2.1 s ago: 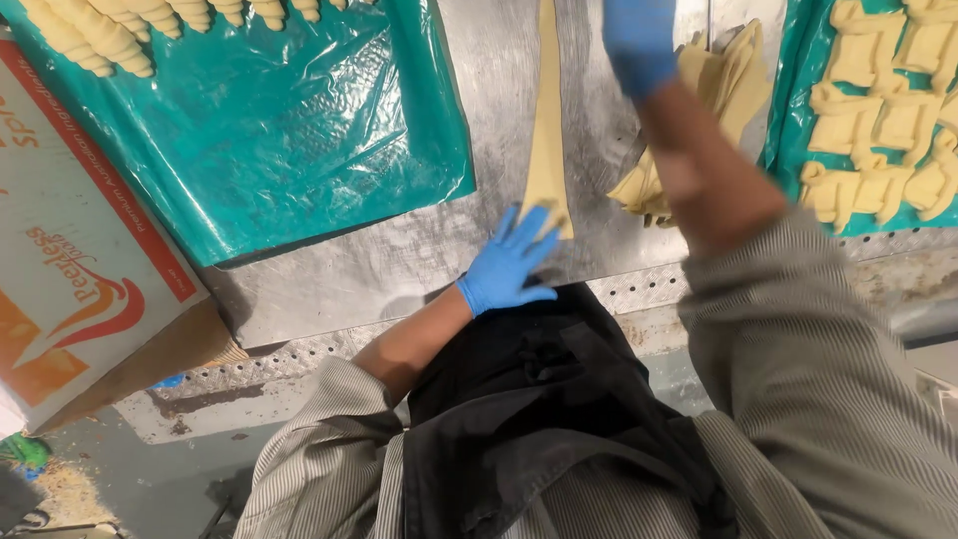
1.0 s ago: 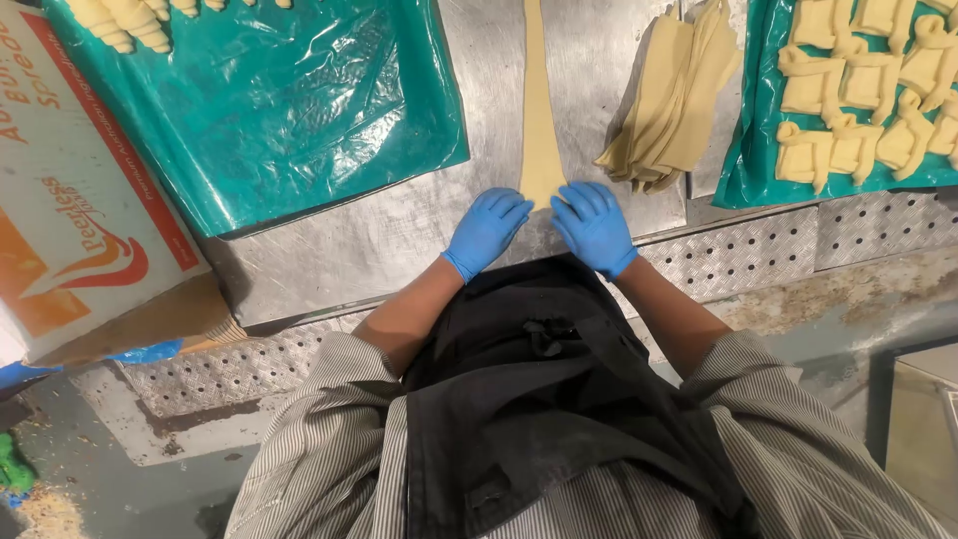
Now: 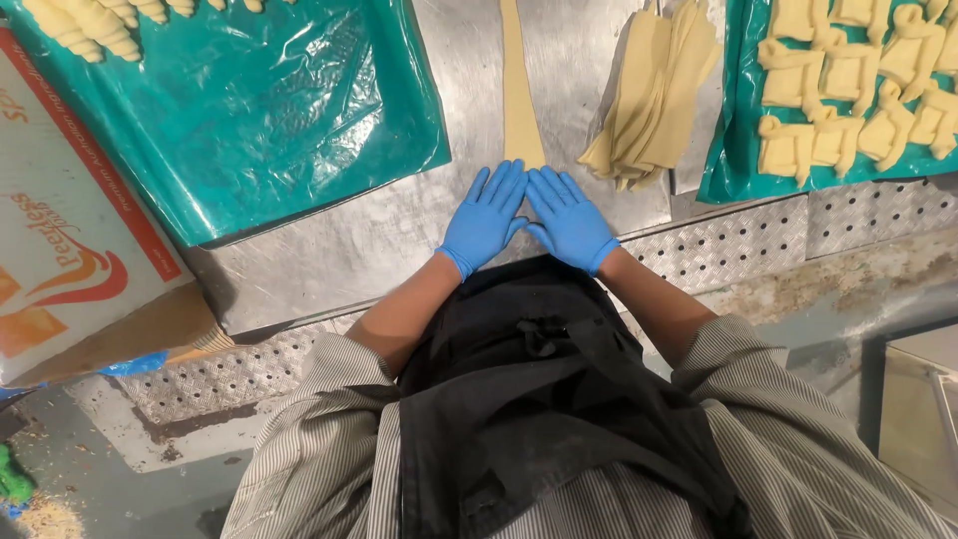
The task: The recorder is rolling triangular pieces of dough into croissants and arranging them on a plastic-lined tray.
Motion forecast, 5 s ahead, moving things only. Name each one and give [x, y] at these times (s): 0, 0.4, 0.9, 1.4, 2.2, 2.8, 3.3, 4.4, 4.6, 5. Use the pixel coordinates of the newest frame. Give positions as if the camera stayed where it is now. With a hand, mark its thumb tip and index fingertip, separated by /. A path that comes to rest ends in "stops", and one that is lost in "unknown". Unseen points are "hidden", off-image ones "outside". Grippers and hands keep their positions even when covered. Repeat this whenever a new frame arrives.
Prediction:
triangular croissant dough piece: [521, 123] [517, 121] [517, 116] [518, 106] [511, 195] [532, 239] [544, 254] [502, 247] [431, 255] [305, 252]
left hand: [525, 222]/[522, 173] [517, 212]/[514, 172] [511, 190]/[500, 149] [471, 218]/[439, 182] [468, 217]/[474, 215] [464, 272]/[463, 253] [479, 267]/[485, 243] [439, 261]/[446, 237] [356, 264]/[367, 239] [252, 268]/[260, 245]
right hand: [530, 229]/[530, 185] [531, 221]/[530, 173] [524, 207]/[522, 159] [513, 211]/[506, 164] [544, 184]/[508, 152] [553, 250]/[514, 195] [568, 265]/[523, 217] [515, 275]/[475, 208] [442, 276]/[410, 212] [319, 267]/[303, 219]

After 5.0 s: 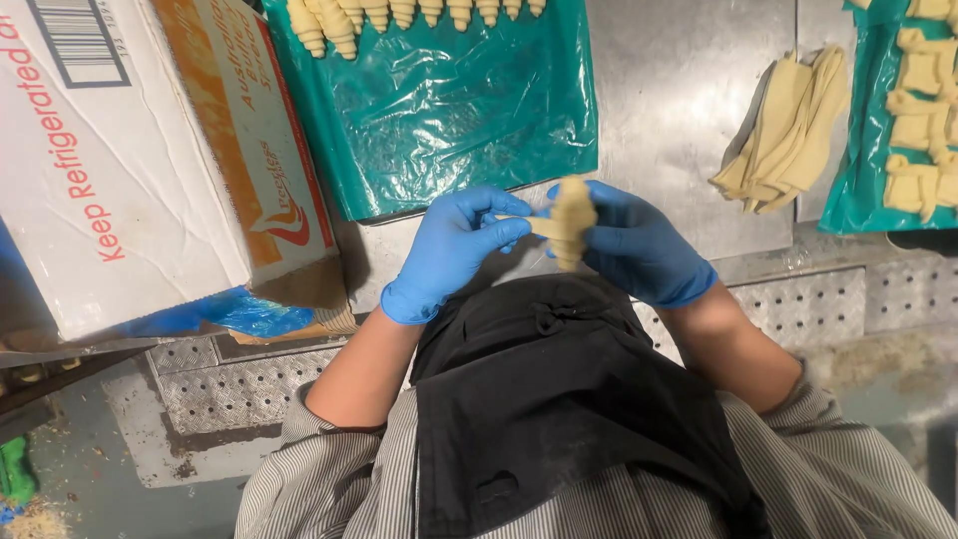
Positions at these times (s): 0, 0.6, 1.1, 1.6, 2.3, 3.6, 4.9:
triangular croissant dough piece: [569, 223] [496, 209] [401, 44] [376, 38] hidden hidden [468, 39]
left hand: [522, 228]/[526, 213] [483, 206]/[478, 182] [408, 148]/[407, 138] [361, 84]/[339, 73] [393, 82]/[366, 38] [698, 164]/[668, 129] [837, 267]/[822, 259]
right hand: [590, 234]/[560, 200] [521, 218]/[498, 189] [424, 57]/[426, 37] [391, 68]/[399, 41] [594, 193]/[591, 189] [844, 110]/[844, 130] outside

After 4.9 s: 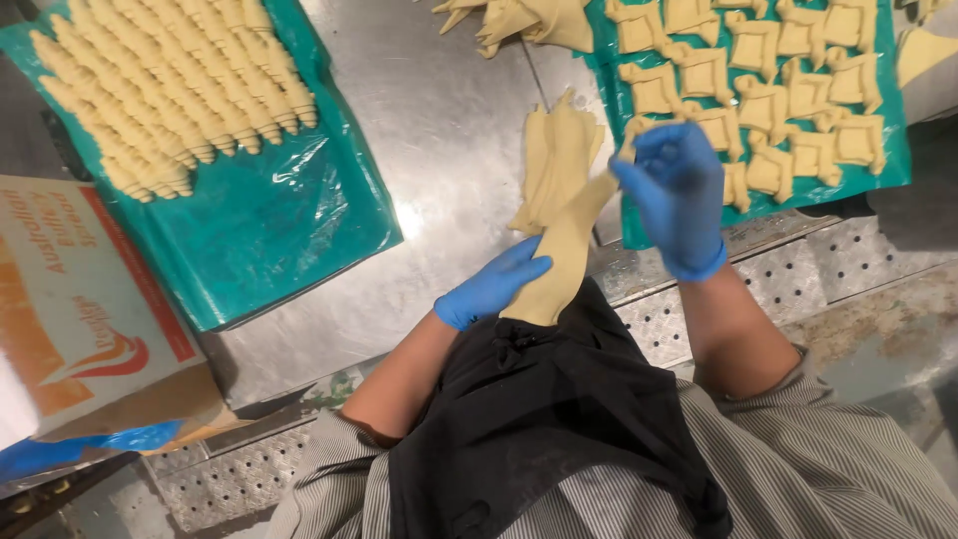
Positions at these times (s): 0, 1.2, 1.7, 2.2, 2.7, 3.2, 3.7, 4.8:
triangular croissant dough piece: [563, 252] [460, 246] [444, 200] [452, 205] [462, 212] [468, 202] [462, 212] [461, 191]
left hand: [552, 267]/[557, 257] [462, 291]/[427, 250] [491, 310]/[485, 259] [464, 285]/[439, 239] [461, 274]/[460, 251] [469, 288]/[468, 261] [468, 299]/[470, 266] [421, 283]/[397, 250]
right hand: [615, 169]/[636, 141] [456, 223]/[447, 219] [431, 112]/[428, 117] unknown

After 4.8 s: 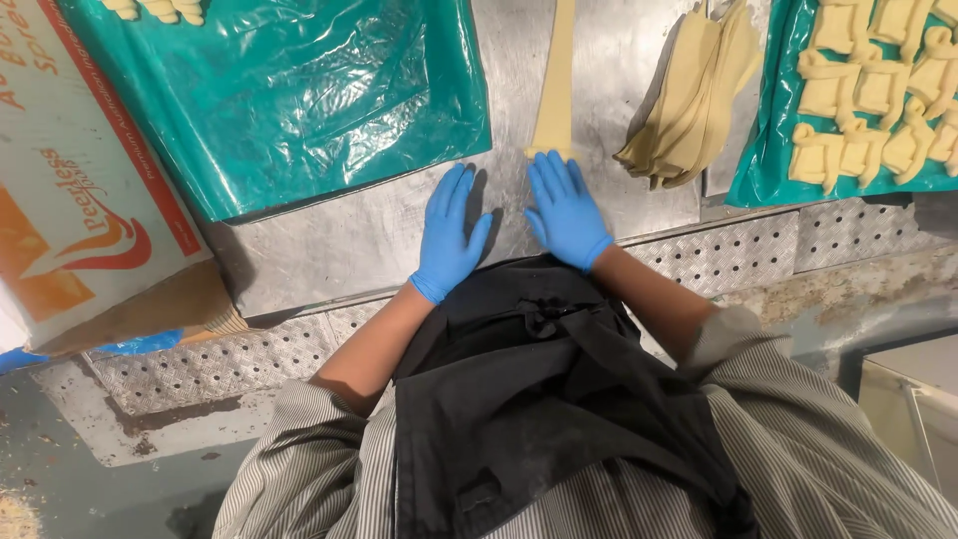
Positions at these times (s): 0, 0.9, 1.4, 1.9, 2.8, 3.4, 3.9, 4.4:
triangular croissant dough piece: [555, 112] [595, 218] [688, 278] [736, 289] [726, 284] [589, 259] [364, 171] outside
left hand: [490, 217]/[472, 171] [536, 213]/[554, 207] [595, 263]/[591, 249] [628, 264]/[627, 245] [608, 251]/[615, 230] [528, 225]/[532, 204] [357, 176]/[371, 153] [214, 32]/[190, 17]
right hand: [527, 208]/[534, 158] [641, 204]/[598, 167] [712, 286]/[659, 224] [736, 293]/[686, 222] [735, 280]/[677, 208] [610, 250]/[562, 192] [419, 177]/[397, 136] [259, 43]/outside

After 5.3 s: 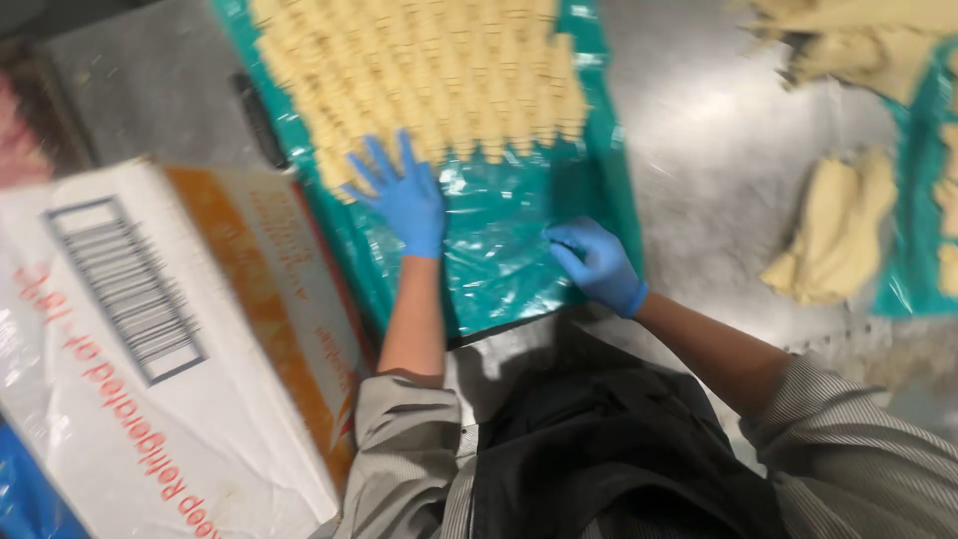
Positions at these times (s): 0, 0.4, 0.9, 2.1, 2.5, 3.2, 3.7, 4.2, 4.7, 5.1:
triangular croissant dough piece: hidden hidden hidden hidden [917, 408] [826, 354] [780, 332] [729, 263] [702, 246] [722, 255]
left hand: [432, 167]/[408, 134] [451, 158]/[415, 117] [695, 276]/[672, 239] [869, 299]/[866, 260] [859, 316]/[826, 272] [847, 326]/[890, 339] [680, 322]/[667, 294] [716, 365]/[733, 316] [703, 370]/[728, 323] [690, 354]/[696, 328]
right hand: [554, 246]/[551, 229] [753, 269]/[761, 256] [890, 216]/[900, 176] [837, 302]/[848, 292] [931, 409]/[943, 377] [891, 321]/[844, 319] [784, 329]/[759, 312] [747, 224]/[728, 218] unknown

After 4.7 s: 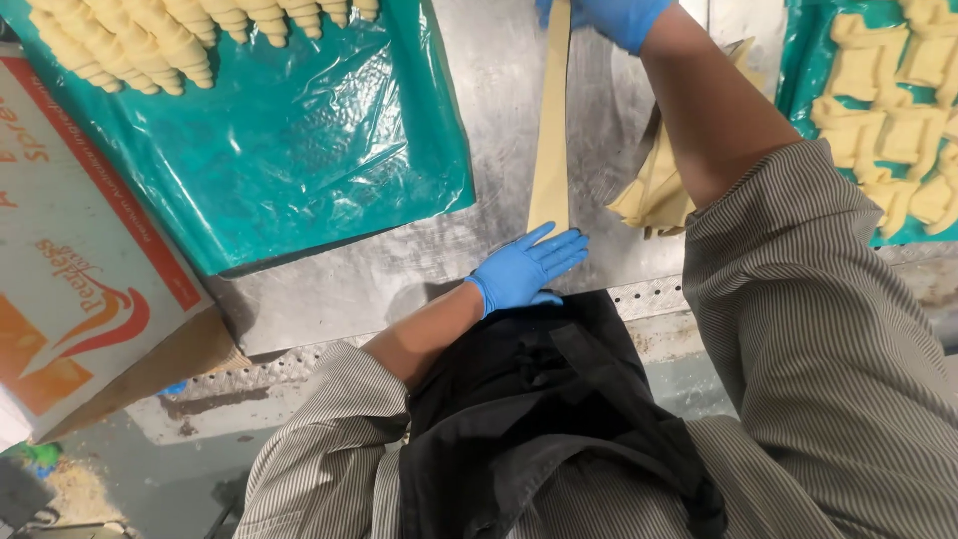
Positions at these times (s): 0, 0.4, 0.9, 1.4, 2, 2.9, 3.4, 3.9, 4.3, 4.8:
triangular croissant dough piece: [552, 162] [559, 170] [561, 190] [570, 177] [584, 154] [583, 264] [648, 370] [670, 359] [704, 369] [739, 360]
left hand: [558, 304]/[584, 250] [543, 288]/[547, 258] [542, 297]/[553, 262] [550, 286]/[559, 247] [511, 280]/[493, 239] [538, 276]/[559, 254] [556, 373]/[550, 352] [593, 359]/[593, 338] [608, 349]/[615, 323] [630, 345]/[642, 318]

